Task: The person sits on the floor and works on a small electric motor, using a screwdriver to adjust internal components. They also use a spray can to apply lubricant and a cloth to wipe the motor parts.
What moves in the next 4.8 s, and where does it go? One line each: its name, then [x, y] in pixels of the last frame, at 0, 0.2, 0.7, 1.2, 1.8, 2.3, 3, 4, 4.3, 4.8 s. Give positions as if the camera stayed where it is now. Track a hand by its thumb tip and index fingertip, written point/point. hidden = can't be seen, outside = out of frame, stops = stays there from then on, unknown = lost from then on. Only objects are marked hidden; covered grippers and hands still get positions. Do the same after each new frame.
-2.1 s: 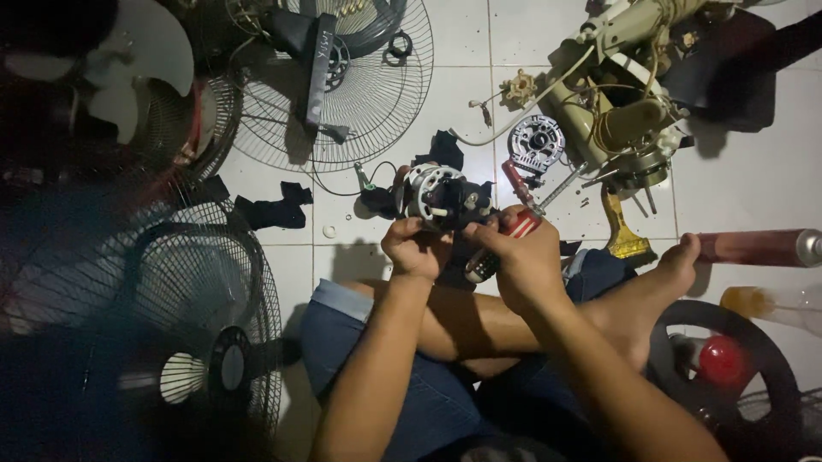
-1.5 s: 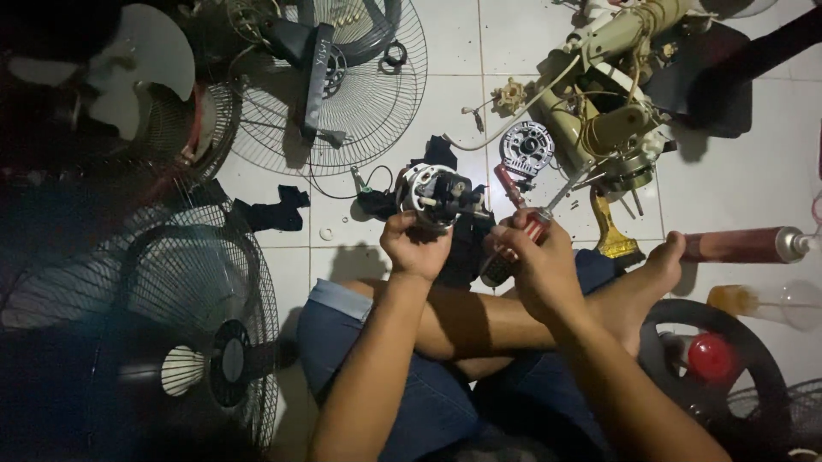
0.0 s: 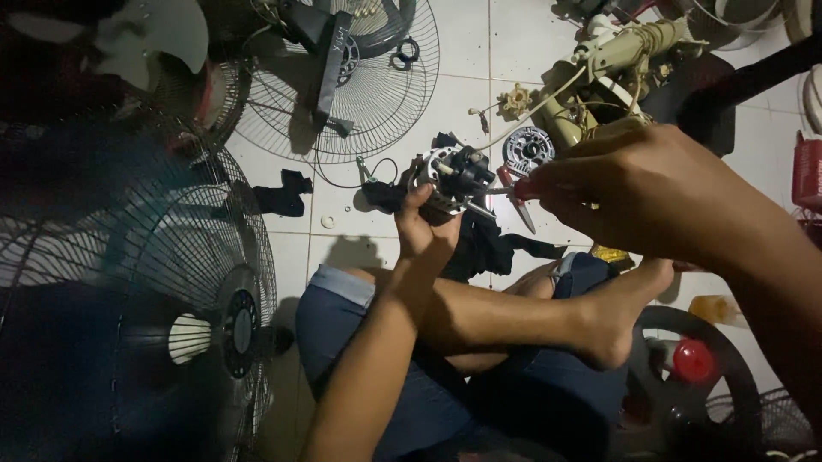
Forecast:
left hand: [430, 188]/[433, 155] [430, 187]/[441, 158] [432, 189]/[437, 163] [433, 190]/[441, 162] [435, 189]/[442, 155] [433, 190]/[447, 163] [434, 189]/[443, 175] [439, 192]/[450, 171] [441, 191]/[454, 174] [438, 190]/[447, 171]
right hand: [546, 199]/[517, 198] [546, 202]/[516, 195] [537, 197]/[531, 181] [529, 196]/[545, 172] [558, 206]/[539, 151] [535, 208]/[544, 153] [548, 193]/[552, 162] [543, 204]/[554, 125] [566, 200]/[543, 140] [565, 215]/[546, 157]

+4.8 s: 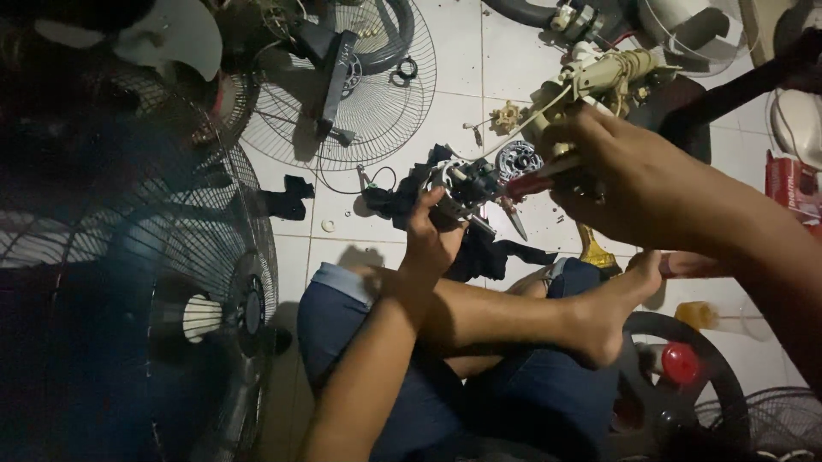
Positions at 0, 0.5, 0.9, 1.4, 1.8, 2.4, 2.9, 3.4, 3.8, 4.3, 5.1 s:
silver electric fan motor: [459, 189] [462, 189] [461, 190] [459, 193] [457, 205] [452, 205] [454, 204] [456, 202] [456, 206] [458, 205] [444, 187]
red-handled screwdriver: [524, 186] [526, 193] [527, 194] [533, 203] [534, 216] [523, 239] [527, 247] [528, 247] [528, 246] [531, 245] [497, 248]
left hand: [441, 189]/[450, 172] [444, 189]/[449, 176] [440, 189]/[443, 188] [446, 184]/[445, 160] [459, 188]/[452, 174] [460, 179]/[448, 173] [462, 182]/[451, 176] [458, 182]/[451, 175] [460, 186]/[455, 181] [460, 186]/[456, 182] [420, 170]/[422, 160]
right hand: [562, 201]/[545, 147] [553, 202]/[551, 162] [546, 195]/[556, 172] [583, 230]/[551, 199] [562, 240]/[531, 212] [545, 258]/[525, 233] [527, 248]/[520, 243] [544, 264]/[537, 244] [536, 253]/[536, 247] [537, 248]/[545, 262] [478, 248]/[481, 241]

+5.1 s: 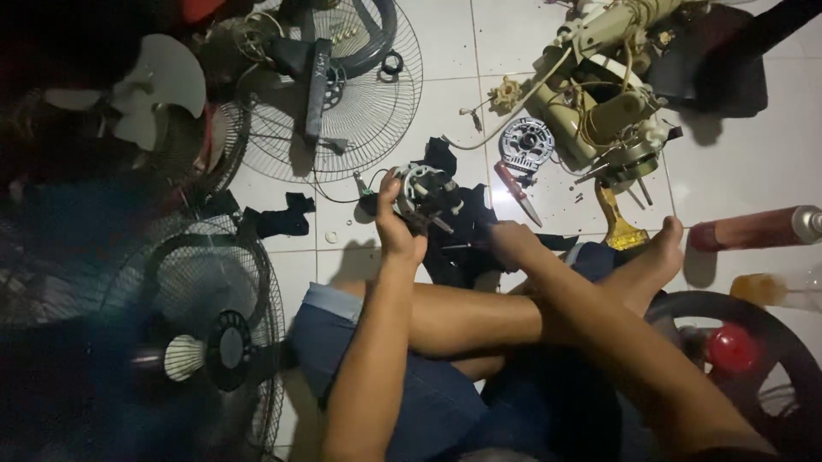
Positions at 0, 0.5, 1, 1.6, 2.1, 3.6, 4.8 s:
silver electric fan motor: [425, 195] [441, 192] [451, 199] [439, 194] [489, 186] [657, 123] [634, 126]
left hand: [395, 183]/[399, 170] [408, 180]/[411, 172] [415, 183]/[422, 170] [406, 181]/[409, 167] [485, 185]/[467, 155] [489, 250]/[486, 219] [476, 201]/[475, 205]
right hand: [487, 243]/[491, 235] [475, 209]/[462, 213] [502, 191]/[479, 202] [504, 206]/[494, 193] [507, 187]/[513, 170] [667, 113]/[617, 110] [640, 108]/[592, 107]

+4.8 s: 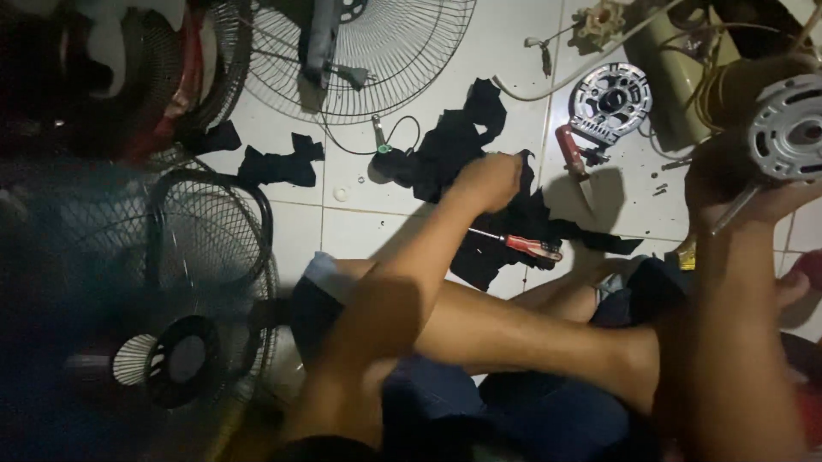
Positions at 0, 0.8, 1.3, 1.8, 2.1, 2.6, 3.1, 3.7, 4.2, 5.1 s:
silver electric fan motor: [786, 128] [755, 123] [733, 136] [708, 130] [660, 145] [655, 270] [647, 281] [632, 328] [573, 275] [559, 285]
black motor bracket with metal link arm: [392, 167] [392, 167] [392, 167] [400, 171] [414, 154] [481, 238] [492, 275] [486, 264] [480, 256] [480, 275]
left hand: [515, 175]/[513, 178] [406, 121]/[412, 119] [389, 142]/[361, 148] [394, 168]/[377, 168] [415, 152]/[397, 141] [482, 239]/[460, 219] [500, 287]/[465, 251] [475, 277]/[476, 228] [499, 260]/[474, 240] [495, 268]/[454, 254]
right hand: [813, 105]/[724, 78] [789, 111]/[713, 80] [779, 110]/[713, 77] [783, 126]/[729, 87] [713, 145]/[690, 124] [728, 315]/[699, 237] [639, 324]/[682, 306] [635, 395]/[714, 270] [588, 294]/[613, 226] [593, 301]/[582, 247]

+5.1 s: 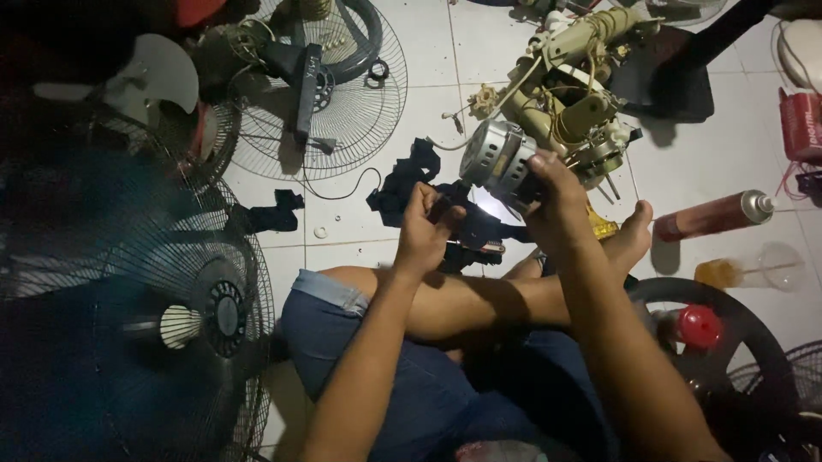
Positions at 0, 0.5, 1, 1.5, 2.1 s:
silver electric fan motor: [505, 163] [523, 176] [572, 236] [584, 288] [580, 222]
black motor bracket with metal link arm: [456, 207] [468, 226] [527, 341] [527, 371] [521, 291]
left hand: [464, 206]/[434, 208] [488, 234]/[445, 227] [545, 346]/[480, 347] [537, 384]/[484, 396] [529, 303]/[485, 313]
right hand: [523, 151]/[510, 144] [554, 167]/[574, 169] [635, 262]/[602, 217] [624, 321]/[574, 293] [645, 236]/[562, 203]

